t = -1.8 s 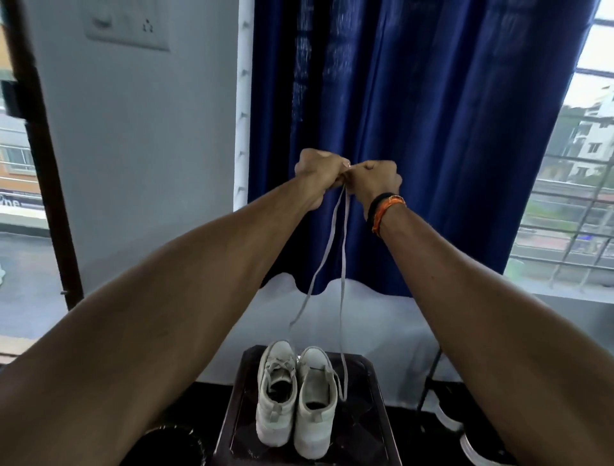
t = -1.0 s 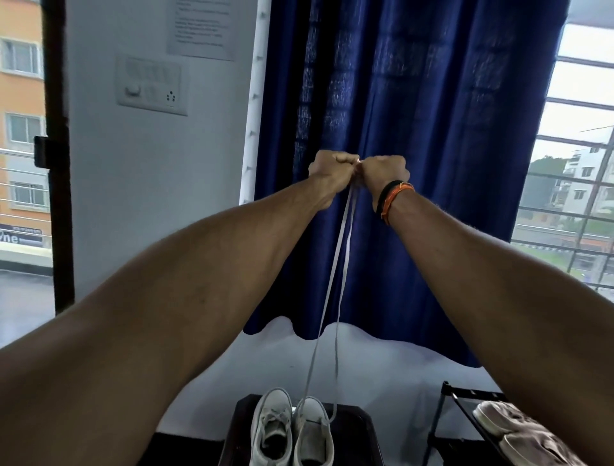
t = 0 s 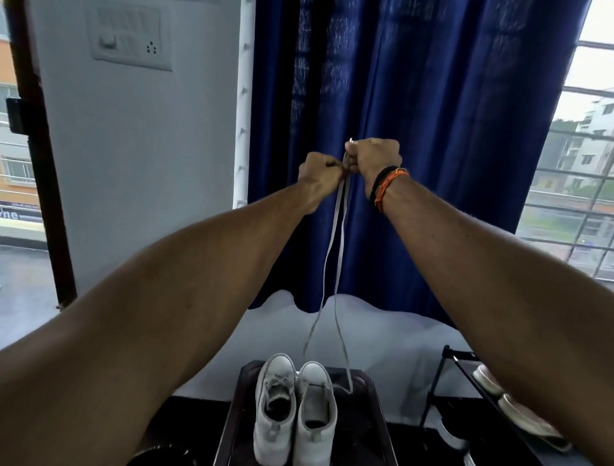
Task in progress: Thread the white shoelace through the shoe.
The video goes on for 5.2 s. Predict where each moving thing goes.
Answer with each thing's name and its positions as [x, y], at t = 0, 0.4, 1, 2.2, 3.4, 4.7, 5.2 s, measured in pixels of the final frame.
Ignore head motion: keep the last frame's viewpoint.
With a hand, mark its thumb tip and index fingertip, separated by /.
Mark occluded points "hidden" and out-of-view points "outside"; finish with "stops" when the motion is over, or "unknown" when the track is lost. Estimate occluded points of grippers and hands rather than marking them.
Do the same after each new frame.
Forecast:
white shoelace: [339, 255] [327, 298] [347, 329] [328, 285] [344, 224] [337, 391] [331, 394]
left hand: [340, 173]/[345, 179] [326, 263]/[331, 265] [300, 379]/[297, 375] [312, 299]/[310, 299] [343, 119]/[355, 119] [296, 363]/[293, 350] [323, 373]/[304, 388]
right hand: [351, 150]/[346, 157] [342, 239]/[335, 242] [377, 280]/[372, 278] [338, 215]/[331, 216] [358, 109]/[353, 111] [332, 361]/[323, 359] [322, 388]/[313, 383]

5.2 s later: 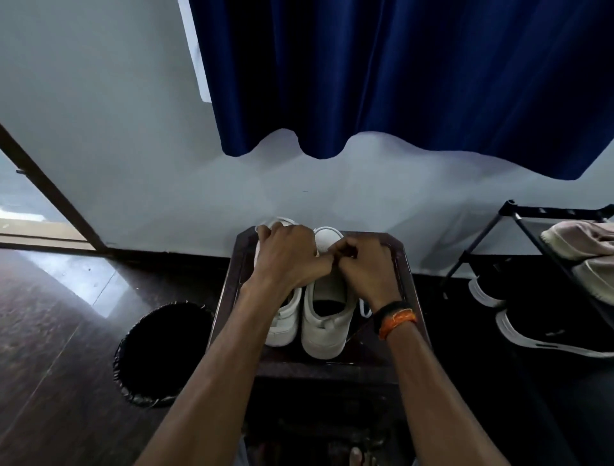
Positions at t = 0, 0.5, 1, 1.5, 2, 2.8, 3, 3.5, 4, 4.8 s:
white shoelace: [350, 269] [339, 260] [361, 262] [353, 266] [349, 265] [343, 266] [344, 263] [334, 265] [335, 264] [334, 258]
white sneaker, partly laced: [327, 293] [333, 294] [363, 296] [347, 301] stops
white sneaker, fully laced: [280, 293] [280, 293] [280, 293] [280, 293] [281, 275] [271, 282] [276, 283] stops
left hand: [340, 247]/[313, 262] [330, 271]/[318, 272] [351, 274]/[344, 271] [321, 269]/[311, 275] [308, 309]/[289, 314] [312, 279]/[295, 272] [343, 274]/[331, 271] [327, 266]/[328, 271] [325, 265]/[332, 273] [318, 276]/[336, 262]
right hand: [338, 262]/[326, 255] [344, 267]/[339, 266] [372, 266]/[364, 263] [356, 269]/[353, 268] [351, 267]/[344, 264] [343, 266]/[339, 265] [348, 265]/[341, 260] [340, 264]/[334, 259] [347, 265]/[345, 249] [344, 263]/[346, 250]

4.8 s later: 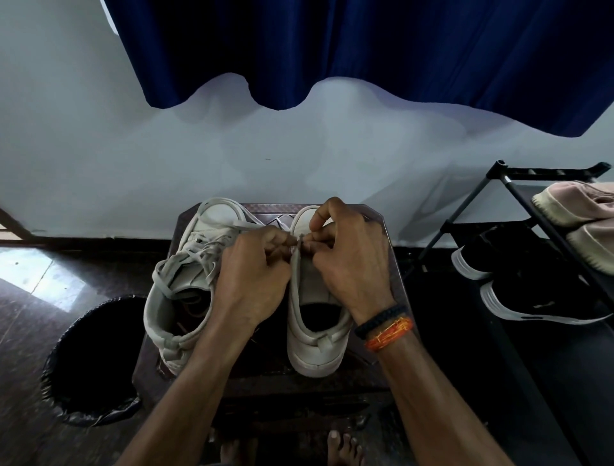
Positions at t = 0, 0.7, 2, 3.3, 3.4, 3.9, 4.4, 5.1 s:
white shoelace: [299, 240] [287, 237] [289, 249] [249, 245] [245, 257] [268, 250] [267, 250] [272, 257]
left hand: [279, 264]/[301, 245] [251, 223]/[256, 219] [264, 229]/[278, 243] [221, 208]/[206, 223] [260, 225]/[239, 238] [251, 245]/[254, 256] [253, 266]/[242, 280] [268, 242]/[269, 246]
right hand: [312, 246]/[314, 229] [328, 254]/[332, 246] [333, 256]/[336, 237] [334, 254]/[325, 237] [332, 255]/[324, 237] [331, 257]/[335, 231] [327, 252]/[328, 232] [326, 254]/[325, 230]

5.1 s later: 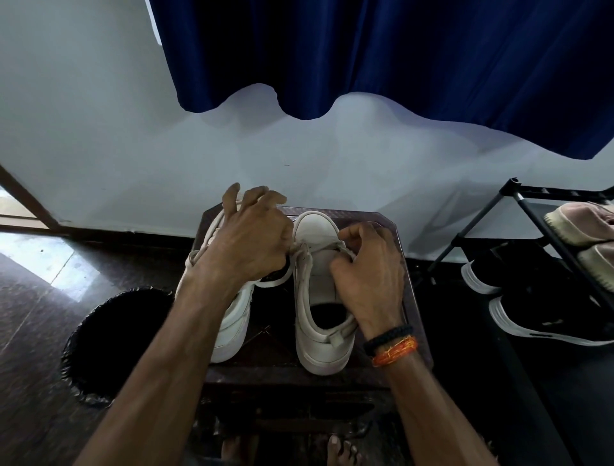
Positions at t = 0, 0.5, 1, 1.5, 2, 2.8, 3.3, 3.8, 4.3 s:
white shoelace: [291, 256] [292, 238] [293, 224] [351, 222] [327, 206] [339, 230] [330, 245] [340, 249] [345, 250]
left hand: [288, 241]/[289, 245] [282, 157]/[291, 179] [257, 156]/[255, 149] [280, 182]/[268, 164] [280, 180]/[295, 192] [342, 223]/[341, 225] [323, 239]/[331, 243] [326, 252]/[331, 262] [324, 252]/[327, 264]
right hand: [342, 255]/[342, 233] [330, 236]/[326, 223] [333, 207]/[337, 220] [388, 193]/[377, 183] [359, 219]/[352, 232] [346, 214]/[355, 219] [332, 246]/[345, 245] [358, 248]/[345, 255] [359, 252]/[347, 254]

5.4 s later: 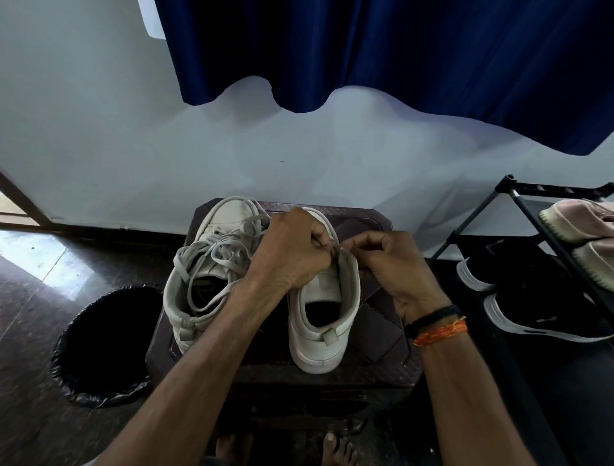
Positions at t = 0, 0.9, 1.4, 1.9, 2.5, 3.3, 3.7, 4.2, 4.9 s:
white shoelace: [339, 248] [356, 255] [363, 247] [355, 247] [368, 244] [340, 246] [348, 247] [374, 242] [348, 248]
left hand: [322, 248]/[331, 253] [315, 260]/[332, 226] [308, 252]/[316, 221] [308, 260]/[289, 234] [301, 260]/[293, 237] [301, 258]/[292, 241] [298, 258]/[287, 240] [324, 248]/[309, 230] [353, 243]/[352, 229]
right hand: [344, 257]/[340, 254] [372, 230]/[373, 237] [408, 239]/[406, 248] [365, 244]/[361, 250] [403, 242]/[391, 237] [342, 251]/[335, 238] [357, 240]/[361, 250] [406, 193]/[380, 184] [392, 193]/[338, 161]

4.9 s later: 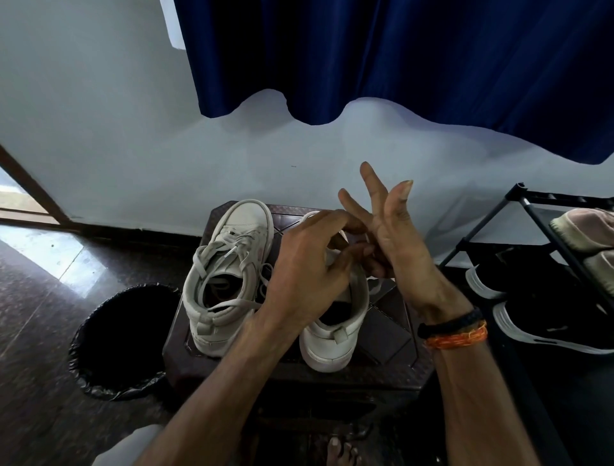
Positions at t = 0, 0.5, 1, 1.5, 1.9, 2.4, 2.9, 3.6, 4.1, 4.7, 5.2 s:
white shoelace: [360, 250] [357, 250] [328, 233] [323, 252] [318, 256] [317, 253] [314, 258] [317, 251] [330, 254] [308, 247] [288, 264]
left hand: [365, 245]/[363, 232] [358, 227]/[344, 210] [325, 228]/[319, 219] [337, 262]/[320, 264] [297, 265]/[306, 264] [289, 266]/[303, 263] [285, 266]/[298, 262] [303, 261]/[309, 257] [291, 248]/[285, 245] [278, 224]/[286, 223] [269, 236]/[283, 238]
right hand: [405, 198]/[351, 167] [361, 197]/[343, 186] [329, 234]/[328, 221] [326, 260]/[323, 253] [317, 256]/[317, 252] [319, 253]/[319, 253] [316, 257]/[316, 257] [323, 258]/[315, 252] [332, 257]/[327, 241] [340, 255]/[337, 238] [349, 251]/[355, 237]

